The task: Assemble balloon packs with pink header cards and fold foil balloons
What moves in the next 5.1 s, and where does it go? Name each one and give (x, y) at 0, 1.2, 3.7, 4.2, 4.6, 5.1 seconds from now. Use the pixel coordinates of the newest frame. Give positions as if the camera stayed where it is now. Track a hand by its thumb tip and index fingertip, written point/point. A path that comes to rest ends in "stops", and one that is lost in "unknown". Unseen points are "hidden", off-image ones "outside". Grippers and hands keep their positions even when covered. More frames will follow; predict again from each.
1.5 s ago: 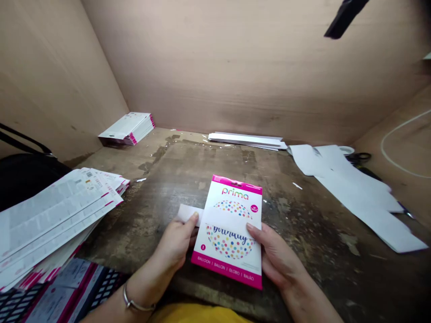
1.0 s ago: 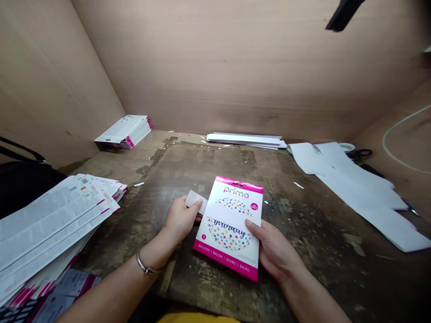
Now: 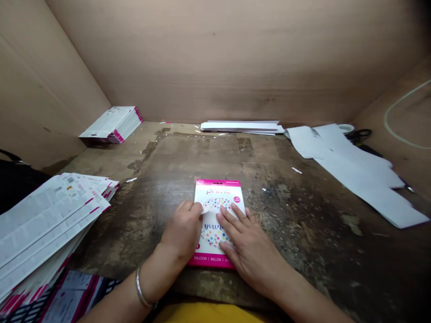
white paper strip: (212, 217) (208, 215) (221, 219) stops
white barcode sticker: hidden hidden outside outside hidden (221, 211)
left hand: (197, 214)/(201, 216) (200, 219)/(204, 219) (205, 239)/(211, 224) unknown
right hand: (227, 241)/(219, 215) (202, 250)/(204, 218) unknown

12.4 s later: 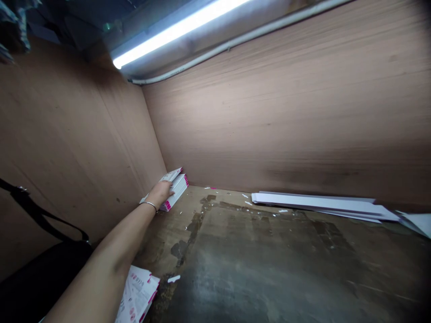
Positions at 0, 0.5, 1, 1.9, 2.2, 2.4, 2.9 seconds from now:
bunch of pink and white birthday balloon packs: (167, 182) (167, 182) (252, 205) outside outside outside outside
left hand: (175, 190)/(173, 186) (174, 188)/(171, 182) (231, 227)/(252, 213) outside/(251, 292) unknown

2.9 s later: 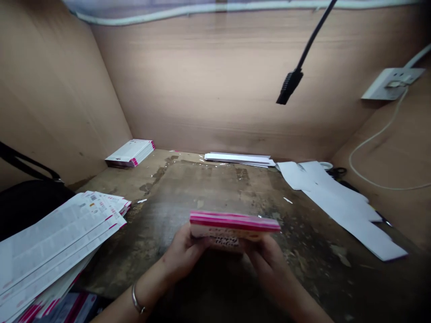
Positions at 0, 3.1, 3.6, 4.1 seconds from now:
white paper strip: hidden (241, 157) (242, 157) (256, 157)
left hand: (215, 238)/(218, 230) (220, 158)/(219, 157) (220, 158)/(219, 156) (244, 163)/(242, 166)

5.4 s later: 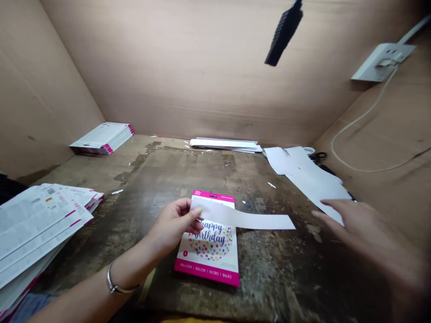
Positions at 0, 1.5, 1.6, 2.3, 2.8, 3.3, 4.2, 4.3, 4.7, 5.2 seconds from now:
bunch of pink and white birthday balloon packs: (211, 237) (211, 237) (211, 237) (206, 233) (205, 235) (202, 234) (207, 238) (207, 239) (216, 231) (212, 231)
white paper strip: (241, 220) (262, 247) (262, 246) (249, 234) (256, 234) (228, 223) (210, 230) (210, 230) (212, 226) (197, 222)
left hand: (207, 209)/(201, 214) (193, 255)/(200, 247) (195, 257)/(200, 247) (191, 217)/(189, 207) (207, 220)/(200, 212) (198, 220)/(188, 207) (198, 228)/(188, 212) (198, 227)/(189, 213) (184, 221)/(190, 218) (179, 216)/(177, 219)
right hand: (307, 203)/(316, 207) (207, 217)/(211, 226) (208, 218)/(211, 224) (212, 243)/(206, 231) (218, 243)/(216, 223) (257, 213)/(256, 201) (228, 224)/(217, 218) (228, 228)/(217, 220) (231, 224)/(223, 213) (224, 226)/(215, 220)

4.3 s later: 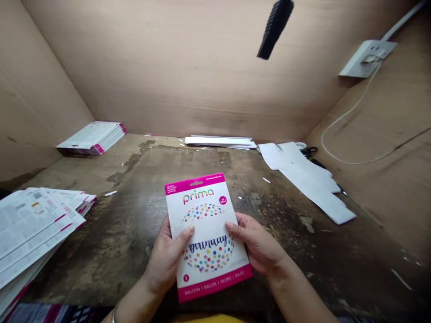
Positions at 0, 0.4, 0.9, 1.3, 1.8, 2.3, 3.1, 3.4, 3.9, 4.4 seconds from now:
bunch of pink and white birthday balloon packs: (205, 236) (212, 228) (209, 229) (204, 233) (201, 232) stops
white paper strip: (207, 227) (209, 223) (194, 220) (203, 224) (194, 225) (198, 226) (187, 224) (182, 227) (187, 223) (192, 226)
left hand: (196, 225)/(186, 211) (182, 220)/(187, 216) (176, 215)/(175, 218) (187, 223)/(190, 229) (162, 221)/(157, 228) (182, 229)/(183, 235) (183, 228)/(184, 230) (181, 227)/(177, 224) (178, 231)/(183, 228) (182, 231)/(186, 228)
right hand: (226, 224)/(215, 217) (229, 220)/(220, 210) (221, 223)/(213, 217) (212, 223)/(209, 220) (212, 223)/(209, 221) (210, 224)/(208, 223) (181, 258)/(183, 226) (177, 257)/(183, 224) (179, 258)/(182, 228) (199, 265)/(195, 232)

